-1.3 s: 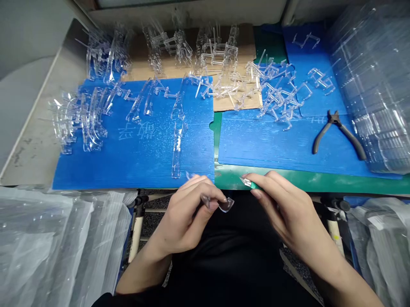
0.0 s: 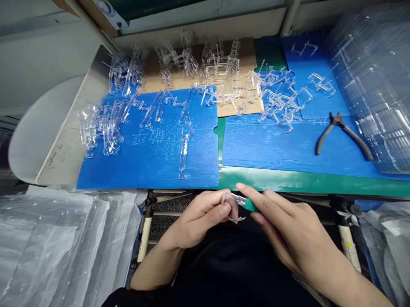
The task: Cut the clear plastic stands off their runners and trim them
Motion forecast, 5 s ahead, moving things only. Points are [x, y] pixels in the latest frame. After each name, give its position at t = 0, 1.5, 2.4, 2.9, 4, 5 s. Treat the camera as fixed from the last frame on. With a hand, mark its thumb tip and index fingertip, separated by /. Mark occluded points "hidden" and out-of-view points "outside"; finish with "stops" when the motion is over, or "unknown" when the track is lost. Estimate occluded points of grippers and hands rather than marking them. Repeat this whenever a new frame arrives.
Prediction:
green utility knife: [247, 204] [250, 214] [264, 198] [287, 194] [242, 210] [251, 177]
clear plastic stand: [232, 207] [234, 212] [194, 186] [217, 176] [191, 191] [198, 197]
left hand: [230, 204]/[234, 223] [233, 209]/[237, 226] [151, 171]/[162, 168] [213, 208]/[175, 182] [212, 203]/[211, 197] [222, 208]/[217, 205]
right hand: [258, 212]/[239, 186] [262, 224]/[240, 192] [236, 202]/[238, 192] [249, 190]/[252, 190] [245, 215]/[235, 199] [251, 186]/[248, 175]

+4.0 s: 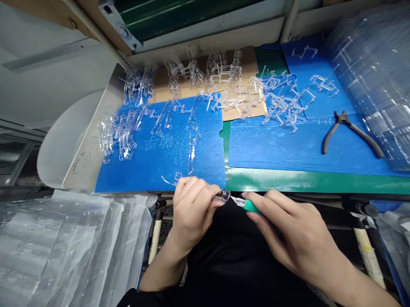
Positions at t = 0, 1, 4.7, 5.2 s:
green utility knife: [250, 206] [258, 176] [273, 148] [273, 148]
clear plastic stand: [202, 189] [208, 196] hidden hidden
clear plastic stand: [192, 147] [192, 147] [152, 162] [179, 159]
left hand: [222, 200]/[220, 196] [231, 206]/[225, 203] [161, 169]/[154, 170] [186, 165]/[180, 165]
right hand: [254, 212]/[243, 197] [258, 185]/[254, 175] unknown

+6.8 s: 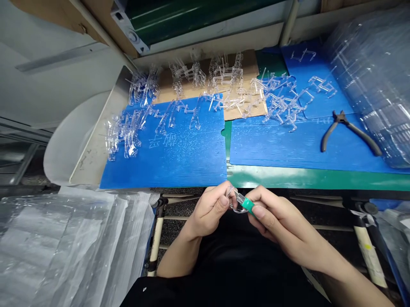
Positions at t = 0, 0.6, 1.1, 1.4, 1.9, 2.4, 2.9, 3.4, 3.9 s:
green utility knife: [248, 205] [252, 209] [252, 210] [251, 208] [261, 195] [257, 196] [252, 199] [251, 199] [258, 174]
left hand: [227, 198]/[233, 209] [234, 203]/[234, 212] [233, 203]/[235, 212] [232, 202]/[234, 210] [232, 201]/[239, 204] [233, 196]/[240, 191] [233, 198]/[238, 192] [229, 198]/[237, 194] [234, 206]/[242, 202]
right hand: [252, 208]/[248, 220] [254, 210]/[251, 224] [253, 208]/[253, 225] [252, 206]/[253, 225] [262, 191]/[253, 200] [262, 204]/[245, 186] [261, 207]/[241, 183] [262, 205]/[240, 184] [265, 181]/[250, 162]

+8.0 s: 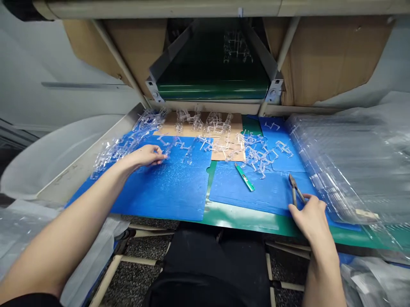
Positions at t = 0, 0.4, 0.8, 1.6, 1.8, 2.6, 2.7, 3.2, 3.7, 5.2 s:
gray-handled cutting pliers: [297, 192] [260, 196] [223, 198] [247, 207] [256, 206] [263, 209] [229, 236] [208, 228] [210, 230] [231, 215]
clear plastic stand: [142, 153] [166, 186] [169, 186] [212, 242] [206, 222] [185, 196] [185, 195] [186, 197] [190, 199] [205, 178]
clear plastic stand: [168, 151] [198, 192] [197, 180] [225, 196] [236, 188] [217, 181] [221, 181] [236, 194] [241, 201] [218, 194]
clear plastic runner: [160, 154] [185, 188] [197, 194] [227, 206] [230, 200] [209, 191] [211, 191] [221, 203] [224, 206] [232, 192]
left hand: [172, 158]/[160, 158] [193, 186]/[191, 197] [199, 200]/[197, 206] [198, 204]/[203, 209] [196, 196]/[202, 186] [184, 176]/[189, 192] [184, 175]/[190, 190] [186, 178]/[194, 194] [191, 178]/[196, 194] [199, 167]/[193, 167]
right hand: [291, 203]/[302, 196] [245, 203]/[250, 199] [209, 206]/[217, 201] [250, 203]/[239, 210] [242, 211]/[245, 210] [243, 219]/[245, 214] [221, 242]/[223, 232] [200, 245]/[203, 248] [201, 245]/[203, 250] [224, 225]/[228, 237]

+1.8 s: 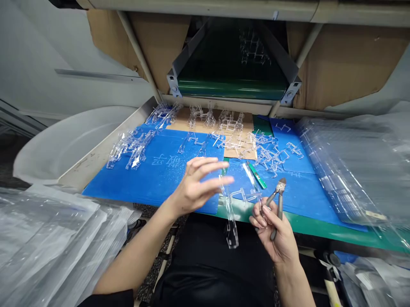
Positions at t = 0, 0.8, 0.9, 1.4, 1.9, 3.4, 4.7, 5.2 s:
gray-handled cutting pliers: [277, 201] [284, 205] [250, 229] [227, 221] [228, 222] [247, 210] [247, 221] [251, 218]
clear plastic stand: [229, 213] [212, 191] [213, 190] [216, 195] [218, 197] [211, 179] stops
clear plastic stand: [252, 184] [234, 177] [238, 177] [255, 189] [259, 196] [233, 189] [239, 193] [245, 192]
clear plastic runner: [244, 195] [225, 186] [227, 186] [239, 198] [241, 201] [247, 188] [259, 193] [264, 194]
left hand: [220, 189]/[227, 180] [205, 170]/[208, 186] [205, 168]/[209, 183] [208, 171]/[214, 187] [211, 172]/[216, 188] [215, 163]/[208, 162] [244, 192]/[235, 196] [250, 196]/[241, 196]
right hand: [263, 205]/[263, 205] [262, 213]/[262, 209] [241, 233]/[240, 225] [221, 235]/[221, 239] [222, 236]/[221, 241] [243, 218]/[244, 230] [240, 234]/[238, 237] [245, 231]/[243, 235]

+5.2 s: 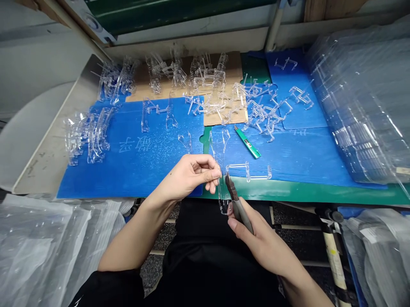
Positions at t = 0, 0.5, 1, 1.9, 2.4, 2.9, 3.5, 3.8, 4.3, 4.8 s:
green utility knife: [247, 142] [247, 142] [247, 142] [236, 141] [228, 194] [218, 206] [232, 193] [238, 198] [268, 215] [250, 194]
gray-handled cutting pliers: [236, 200] [244, 196] [298, 134] [317, 149] stops
clear plastic stand: [222, 172] [231, 169] [258, 108] [176, 183] [170, 196] [183, 203] [196, 211] [203, 207] [214, 218] [212, 213]
clear plastic runner: [249, 171] [258, 169] [295, 87] hidden hidden hidden hidden hidden hidden hidden
left hand: [228, 178]/[218, 178] [239, 173]/[227, 176] [280, 113]/[267, 112] [172, 188]/[181, 185] [183, 198]/[185, 199] [188, 205]/[192, 209] [198, 210]/[202, 214] [196, 206]/[205, 210] [207, 215]/[212, 222] [202, 210]/[213, 220]
right hand: [228, 218]/[228, 219] [237, 214]/[238, 221] [288, 145]/[286, 158] [237, 146]/[236, 145] [219, 201]/[210, 192] [220, 216]/[208, 200] [230, 201]/[220, 189] [234, 204]/[222, 187] [223, 218]/[226, 226] [235, 197]/[232, 192]

